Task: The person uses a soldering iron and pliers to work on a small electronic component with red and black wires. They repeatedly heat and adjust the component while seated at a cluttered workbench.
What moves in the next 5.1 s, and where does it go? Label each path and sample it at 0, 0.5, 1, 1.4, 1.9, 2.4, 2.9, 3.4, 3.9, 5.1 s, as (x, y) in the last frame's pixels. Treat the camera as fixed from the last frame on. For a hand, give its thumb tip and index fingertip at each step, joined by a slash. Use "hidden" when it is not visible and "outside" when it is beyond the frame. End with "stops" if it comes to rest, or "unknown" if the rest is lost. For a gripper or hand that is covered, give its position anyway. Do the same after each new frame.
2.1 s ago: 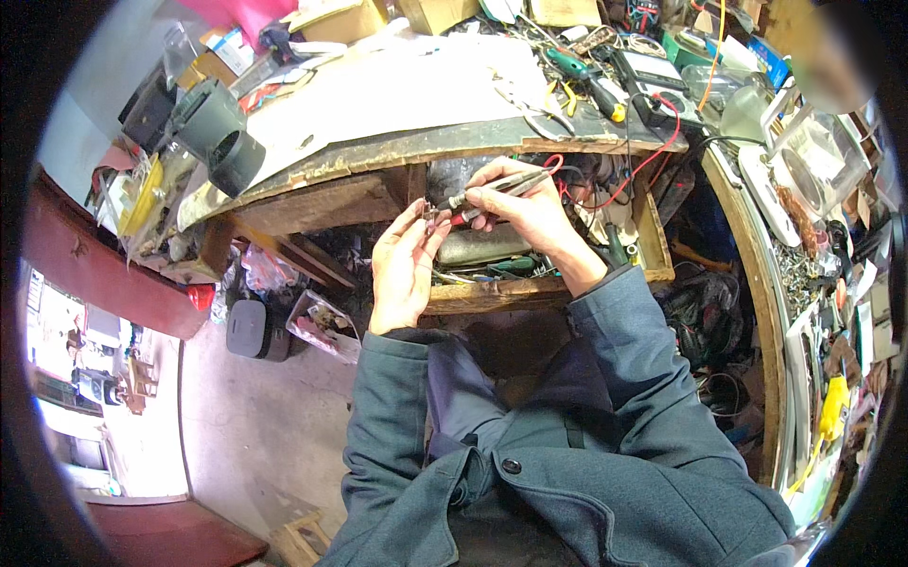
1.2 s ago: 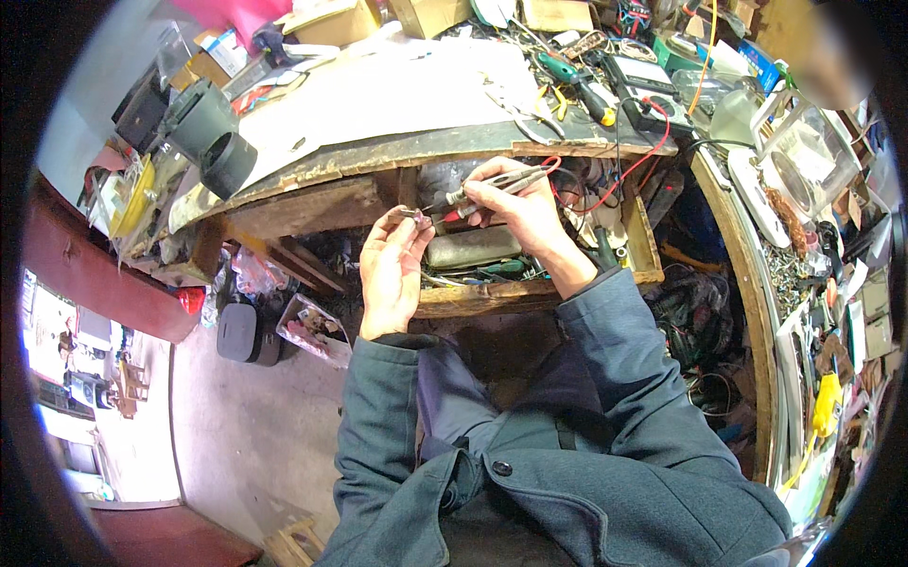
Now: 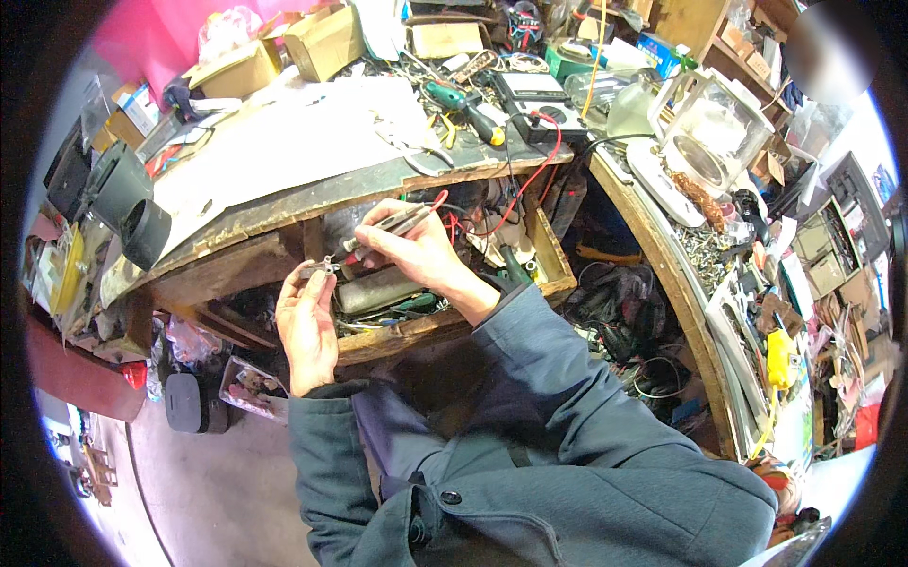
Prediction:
small metal switch component: (322, 266) (326, 268) (330, 269) (342, 265) (342, 264) (343, 266) (344, 273) (338, 274) (342, 268) (328, 272)
left hand: (316, 276)/(311, 263) (324, 274)/(314, 264) (334, 277)/(320, 264) (341, 279)/(330, 261) (338, 277)/(330, 263) (340, 277)/(331, 265) (339, 281)/(330, 268) (336, 281)/(328, 268) (340, 276)/(332, 265) (326, 278)/(317, 270)
right hand: (361, 233)/(362, 235) (358, 243)/(359, 244) (358, 246)/(359, 247) (368, 231)/(372, 241) (369, 231)/(373, 239) (367, 233)/(373, 240) (365, 238)/(371, 246) (362, 240)/(366, 245) (370, 224)/(375, 234) (418, 231)/(428, 226)

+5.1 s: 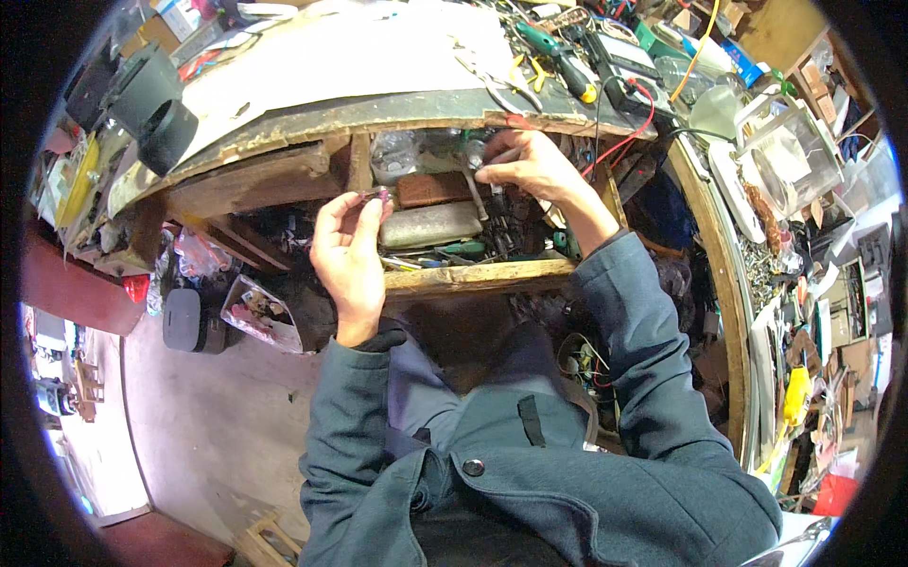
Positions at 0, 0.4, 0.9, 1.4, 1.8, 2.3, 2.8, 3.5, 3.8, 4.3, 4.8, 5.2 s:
small metal switch component: (376, 197) (373, 201) (371, 204) (368, 210) (382, 199) (394, 204) (400, 204) (403, 205) stops
thin metal needle file: hidden hidden hidden hidden (456, 207) (446, 228) (439, 226) (442, 228) (443, 228) (443, 228) (436, 231) (431, 228)
left hand: (373, 204)/(363, 193) (371, 214)/(360, 199) (369, 217)/(357, 201) (368, 222)/(350, 206) (377, 208)/(368, 192) (390, 214)/(385, 201) (395, 216)/(389, 203) (400, 218)/(391, 204) (402, 218)/(389, 204) (406, 219)/(391, 206) stops
right hand: (482, 172)/(492, 169) (491, 247)/(490, 235) (491, 263)/(490, 257) (485, 235)/(479, 226) (464, 205)/(462, 206) (461, 243)/(456, 226) (455, 244)/(452, 226) (454, 243)/(450, 227) (458, 245)/(453, 227) (460, 246)/(453, 226) (454, 252)/(449, 233) (452, 252)/(444, 236)

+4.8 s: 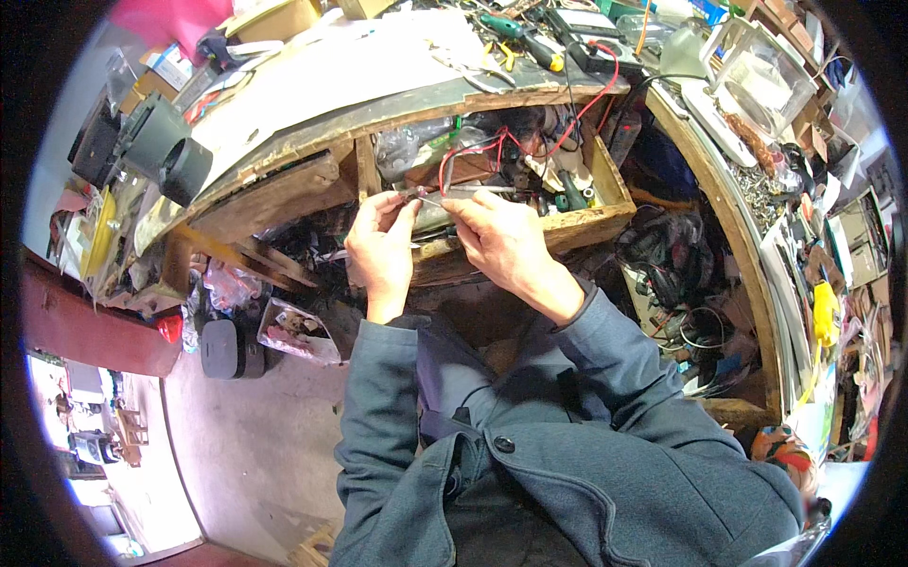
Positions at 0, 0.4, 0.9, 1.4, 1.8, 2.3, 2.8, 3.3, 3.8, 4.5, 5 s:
thin metal needle file: (441, 206) (437, 205) (433, 201) (425, 197) (442, 201) hidden hidden hidden (439, 208) (446, 207) (450, 206)
right hand: (460, 223)/(453, 205) (460, 225)/(450, 210) (451, 225)/(449, 217) (447, 218)/(444, 211) (454, 217)/(454, 213) (448, 218)/(452, 217) (447, 225)/(449, 219) (446, 224)/(448, 219) (455, 229)/(457, 223) (449, 226)/(451, 220) (467, 229)/(470, 222)

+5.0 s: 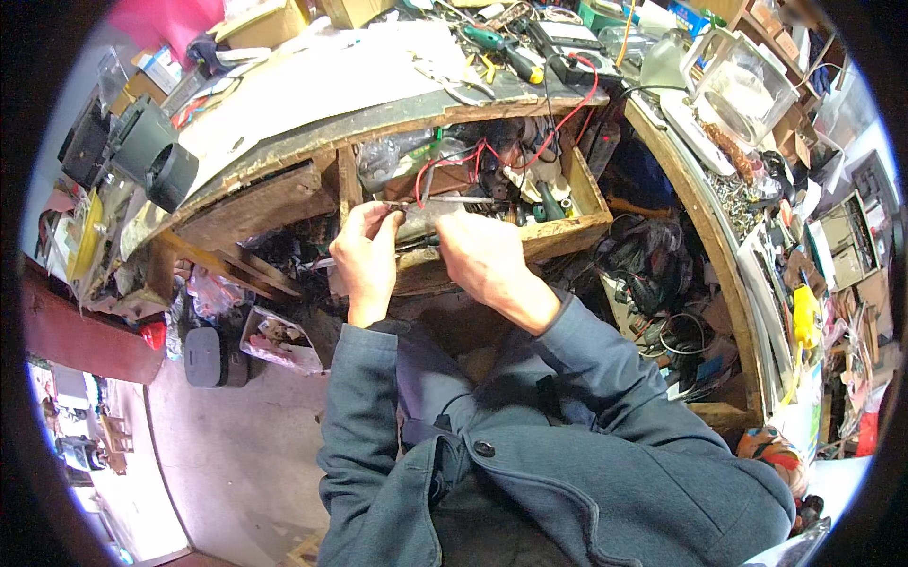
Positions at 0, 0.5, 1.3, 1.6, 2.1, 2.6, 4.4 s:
right hand: (445, 239)/(448, 232) (441, 227)/(441, 216) (430, 227)/(431, 222) (423, 226)/(425, 221) (433, 237)/(435, 232) (430, 247)/(432, 239) (427, 236)/(430, 234)

